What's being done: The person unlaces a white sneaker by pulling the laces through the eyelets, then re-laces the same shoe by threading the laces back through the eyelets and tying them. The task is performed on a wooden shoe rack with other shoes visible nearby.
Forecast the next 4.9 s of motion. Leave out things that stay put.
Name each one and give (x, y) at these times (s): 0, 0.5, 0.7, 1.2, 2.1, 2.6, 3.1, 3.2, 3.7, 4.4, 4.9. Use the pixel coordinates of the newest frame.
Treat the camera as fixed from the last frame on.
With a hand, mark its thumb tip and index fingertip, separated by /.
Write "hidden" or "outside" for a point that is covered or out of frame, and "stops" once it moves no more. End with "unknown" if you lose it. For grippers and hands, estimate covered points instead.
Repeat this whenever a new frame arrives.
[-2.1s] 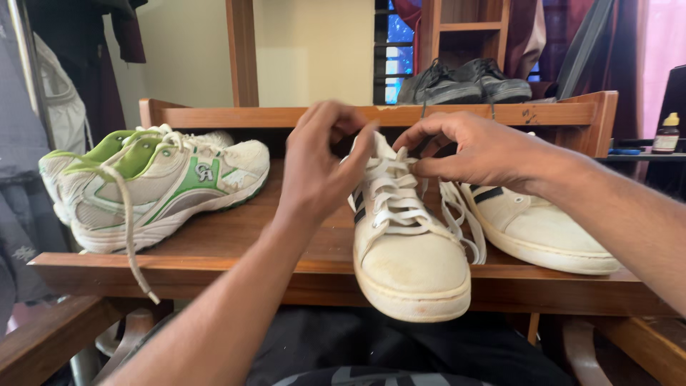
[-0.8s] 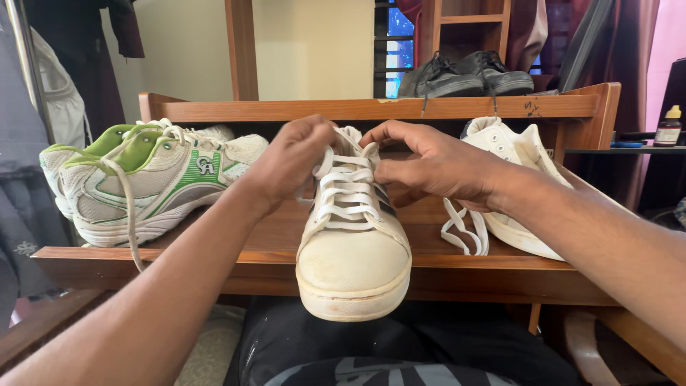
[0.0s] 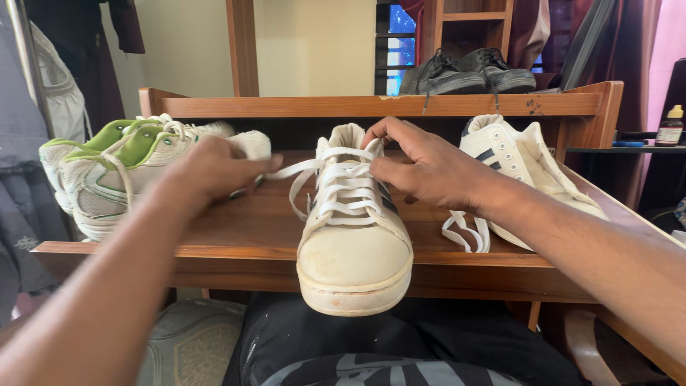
white flat shoelace: (334, 180) (345, 182) (349, 182) (357, 181) (359, 180) (358, 185) (362, 189) (361, 190) (353, 194) stops
left hand: (275, 169)/(239, 184) (314, 190)/(307, 147) (311, 183)/(325, 149) (304, 162)/(321, 146) (309, 165)/(320, 148) (311, 165)/(321, 147) (320, 167)/(321, 129) (321, 164)/(330, 126) (321, 169)/(325, 137) (314, 166)/(309, 148) (315, 168)/(312, 152)
right hand: (366, 168)/(362, 152) (370, 145)/(359, 140) (388, 145)/(390, 135) (460, 78)/(433, 135) (429, 148)/(428, 148) (460, 132)/(440, 144) (429, 111)/(443, 129) (422, 132)/(420, 159) (356, 115)/(359, 91) (335, 170)/(319, 155) (336, 147)/(334, 168)

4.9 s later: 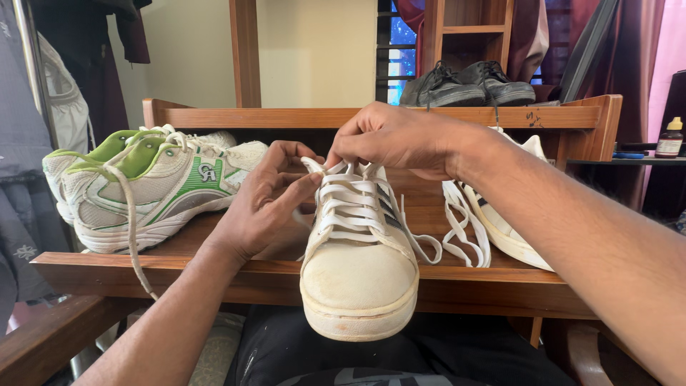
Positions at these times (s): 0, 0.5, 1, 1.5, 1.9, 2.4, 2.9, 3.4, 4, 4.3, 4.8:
left hand: (316, 176)/(313, 160) (315, 174)/(314, 158) (313, 173)/(314, 157) (319, 178)/(316, 160) (315, 174)/(313, 156) (314, 174)/(313, 156) (316, 171)/(316, 159) (281, 146)/(309, 152) (287, 185)/(231, 150) (298, 143)/(250, 109) (245, 0)/(364, 84)
right hand: (337, 155)/(335, 176) (343, 125)/(342, 141) (340, 133)/(336, 118) (347, 184)/(347, 182) (355, 119)/(363, 138) (378, 107)/(377, 128) (350, 77)/(349, 94) (365, 158)/(363, 163) (388, 188)/(357, 157) (402, 169)/(371, 151) (401, 176)/(373, 159)

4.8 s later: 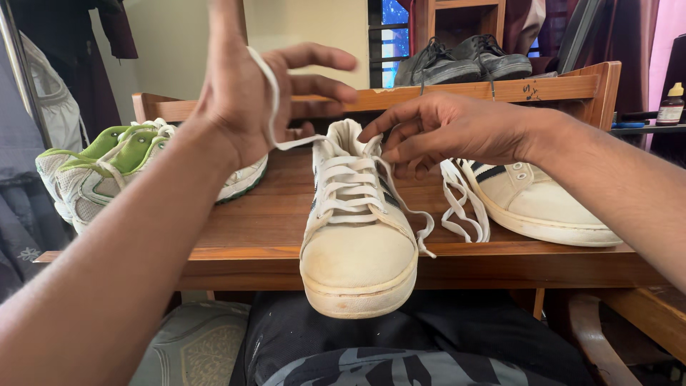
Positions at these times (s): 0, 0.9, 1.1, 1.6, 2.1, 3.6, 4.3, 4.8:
left hand: outside/(349, 66) (357, 164)/(359, 155) (351, 153)/(357, 145) (368, 130)/(377, 116) (353, 135)/(365, 123) (309, 99)/(318, 109) (338, 86)/(343, 74) (328, 138)/(341, 140)
right hand: (391, 159)/(363, 144) (393, 175)/(365, 151) (389, 174)/(369, 155) (385, 172)/(367, 154) (388, 172)/(369, 149) stops

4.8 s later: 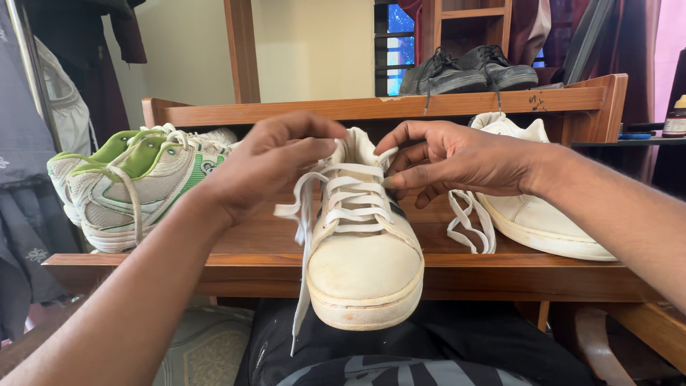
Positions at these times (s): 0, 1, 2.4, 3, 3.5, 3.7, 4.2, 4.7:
white flat shoelace: (343, 199) (355, 189) (357, 209) (360, 203) (360, 206) (361, 204) (365, 200) (363, 191)
left hand: (333, 148)/(346, 149) (307, 161)/(328, 143) (333, 174)/(324, 145) stops
right hand: (398, 182)/(374, 155) (444, 116)/(437, 105) (337, 190)/(331, 172) (347, 141)/(354, 165) (354, 178)/(357, 187) (369, 168)/(372, 184) (371, 184)/(417, 158) (386, 125)/(369, 118)

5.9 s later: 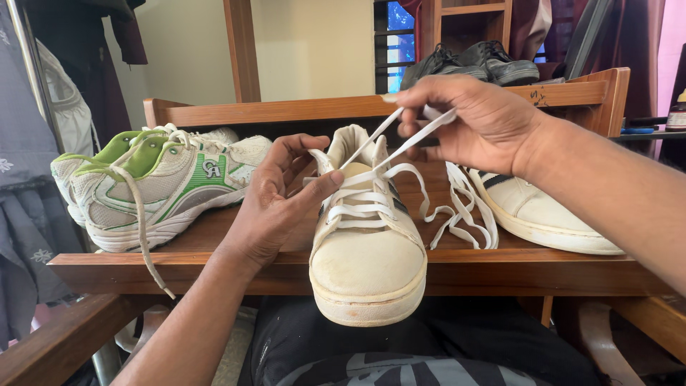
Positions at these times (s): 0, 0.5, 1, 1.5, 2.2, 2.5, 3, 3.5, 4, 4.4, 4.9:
white flat shoelace: (369, 188) (384, 184) (364, 199) (360, 210) (374, 196) (377, 192) (384, 190) (376, 204) (367, 204) (361, 202) (361, 197)
left hand: (335, 175)/(324, 144) (337, 176)/(325, 143) (335, 176)/(325, 144) (342, 176)/(332, 151) (336, 168)/(334, 147) (340, 170)/(335, 147) (335, 172)/(337, 152) (354, 177)/(362, 168) (358, 164)/(356, 170) (358, 120)/(349, 158) (330, 128)/(345, 155)
right hand: (405, 96)/(416, 109) (430, 82)/(454, 103) (380, 114)/(375, 116) (378, 196)/(380, 190) (434, 154)/(413, 160) (460, 177)/(447, 160) (499, 58)/(502, 74) (447, 153)/(445, 109) (406, 186)/(366, 155) (408, 182)/(386, 147) (408, 186)/(382, 147)

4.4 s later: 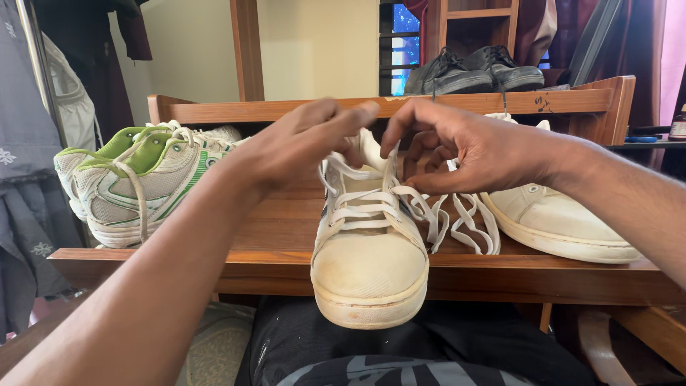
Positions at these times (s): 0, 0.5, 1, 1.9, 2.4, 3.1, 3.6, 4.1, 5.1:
white flat shoelace: (364, 202) (365, 197) (367, 207) (361, 195) (366, 200) (361, 195) (351, 194) (361, 208) (365, 204)
left hand: (364, 120)/(354, 158) (336, 128)/(350, 155) (378, 175)/(377, 188) (329, 112)/(356, 143) (375, 148)/(376, 179) (348, 114)/(354, 141) (311, 158)/(316, 155) (314, 177)/(321, 168) (314, 170)/(321, 167)
right hand: (412, 184)/(391, 148) (412, 187)/(387, 148) (410, 187)/(392, 155) (412, 183)/(395, 155) (411, 185)/(394, 155) (409, 190)/(381, 156) (408, 192)/(385, 167) (404, 169)/(371, 159) (347, 187)/(340, 168)

